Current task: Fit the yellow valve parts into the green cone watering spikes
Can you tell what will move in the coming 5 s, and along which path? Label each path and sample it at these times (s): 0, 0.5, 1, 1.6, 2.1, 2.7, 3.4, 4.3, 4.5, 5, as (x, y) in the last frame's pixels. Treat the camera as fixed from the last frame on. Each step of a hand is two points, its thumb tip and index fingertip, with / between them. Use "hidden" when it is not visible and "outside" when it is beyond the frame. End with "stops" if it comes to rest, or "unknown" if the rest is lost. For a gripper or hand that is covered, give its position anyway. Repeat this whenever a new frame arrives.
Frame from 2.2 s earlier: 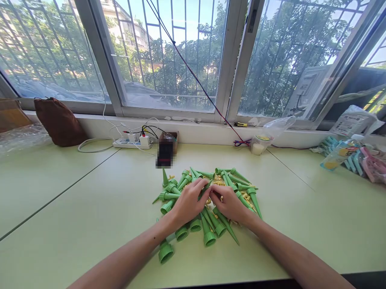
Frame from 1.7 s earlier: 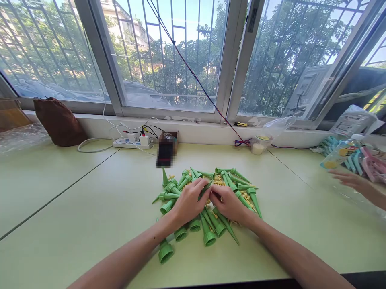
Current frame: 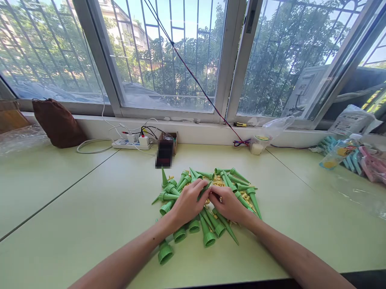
green cone watering spike: (204, 190) (203, 190) (204, 190) (204, 190) (204, 190) (204, 190) (204, 190) (202, 189) (199, 188) (197, 185)
left hand: (210, 189)/(209, 192) (209, 189)/(208, 192) (209, 189)/(208, 192) (209, 189)/(209, 191) (209, 189)/(209, 191) (209, 189)/(210, 192) (209, 189)/(209, 191) (207, 188)/(207, 192) (206, 186)/(203, 191) (203, 183)/(200, 187)
right hand: (210, 194)/(215, 201) (210, 194)/(215, 201) (210, 195)/(215, 201) (210, 195)/(215, 202) (211, 195)/(215, 202) (211, 195)/(215, 202) (211, 195)/(215, 202) (209, 192)/(210, 199) stops

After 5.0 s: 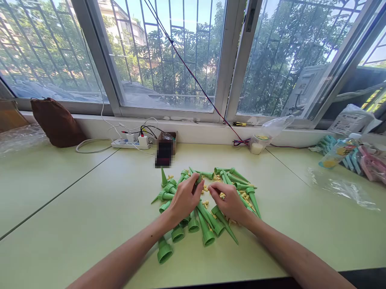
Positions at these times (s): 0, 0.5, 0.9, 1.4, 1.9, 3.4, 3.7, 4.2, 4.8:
green cone watering spike: (196, 185) (196, 185) (196, 185) (197, 186) (197, 186) (200, 190) stops
left hand: (203, 182)/(200, 187) (203, 182)/(199, 187) (203, 182)/(199, 188) (204, 183)/(200, 189) (204, 184)/(200, 190) (206, 188)/(203, 193) (206, 188)/(203, 194) (206, 188)/(204, 193) (207, 189)/(207, 194)
right hand: (211, 189)/(209, 196) (212, 188)/(212, 196) (211, 189)/(210, 195) (209, 189)/(208, 191) (208, 191)/(205, 191) (207, 195)/(209, 200) stops

